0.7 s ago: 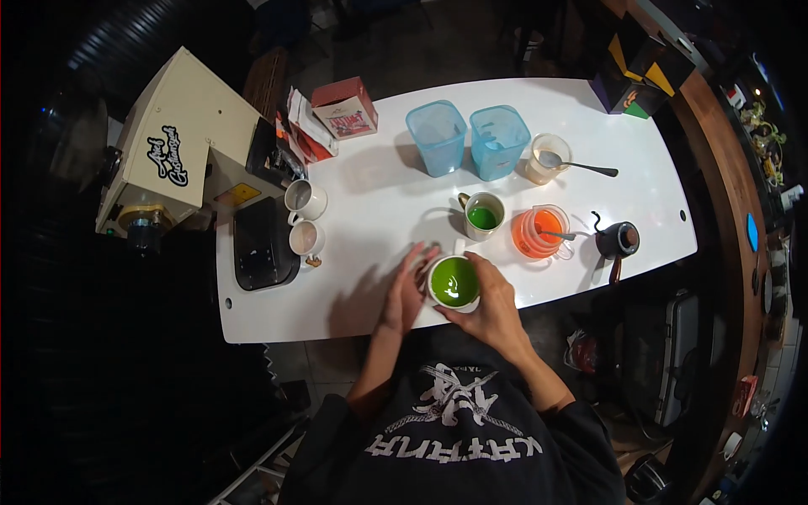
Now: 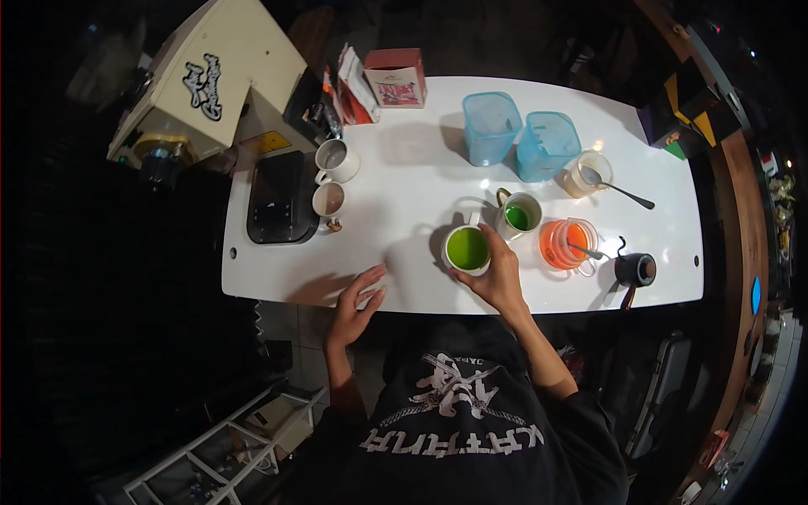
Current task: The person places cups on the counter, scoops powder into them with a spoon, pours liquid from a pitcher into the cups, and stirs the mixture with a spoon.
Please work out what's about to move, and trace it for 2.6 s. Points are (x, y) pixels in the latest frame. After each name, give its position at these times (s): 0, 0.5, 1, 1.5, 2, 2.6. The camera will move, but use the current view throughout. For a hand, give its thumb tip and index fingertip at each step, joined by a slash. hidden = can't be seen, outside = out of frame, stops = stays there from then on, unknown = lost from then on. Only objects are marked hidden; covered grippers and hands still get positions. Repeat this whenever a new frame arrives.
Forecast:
white mug of light green drink: (459, 242) (443, 223) (442, 222) (444, 221) stops
gold-handled mug of dark green liquid: (518, 215) (518, 215) (518, 215) (518, 215) (515, 215) (496, 213)
left hand: (382, 290)/(378, 265) (367, 285)/(361, 264) (396, 274)/(391, 247) (448, 248)/(426, 195) (461, 241)/(428, 194) (467, 238)/(429, 204)

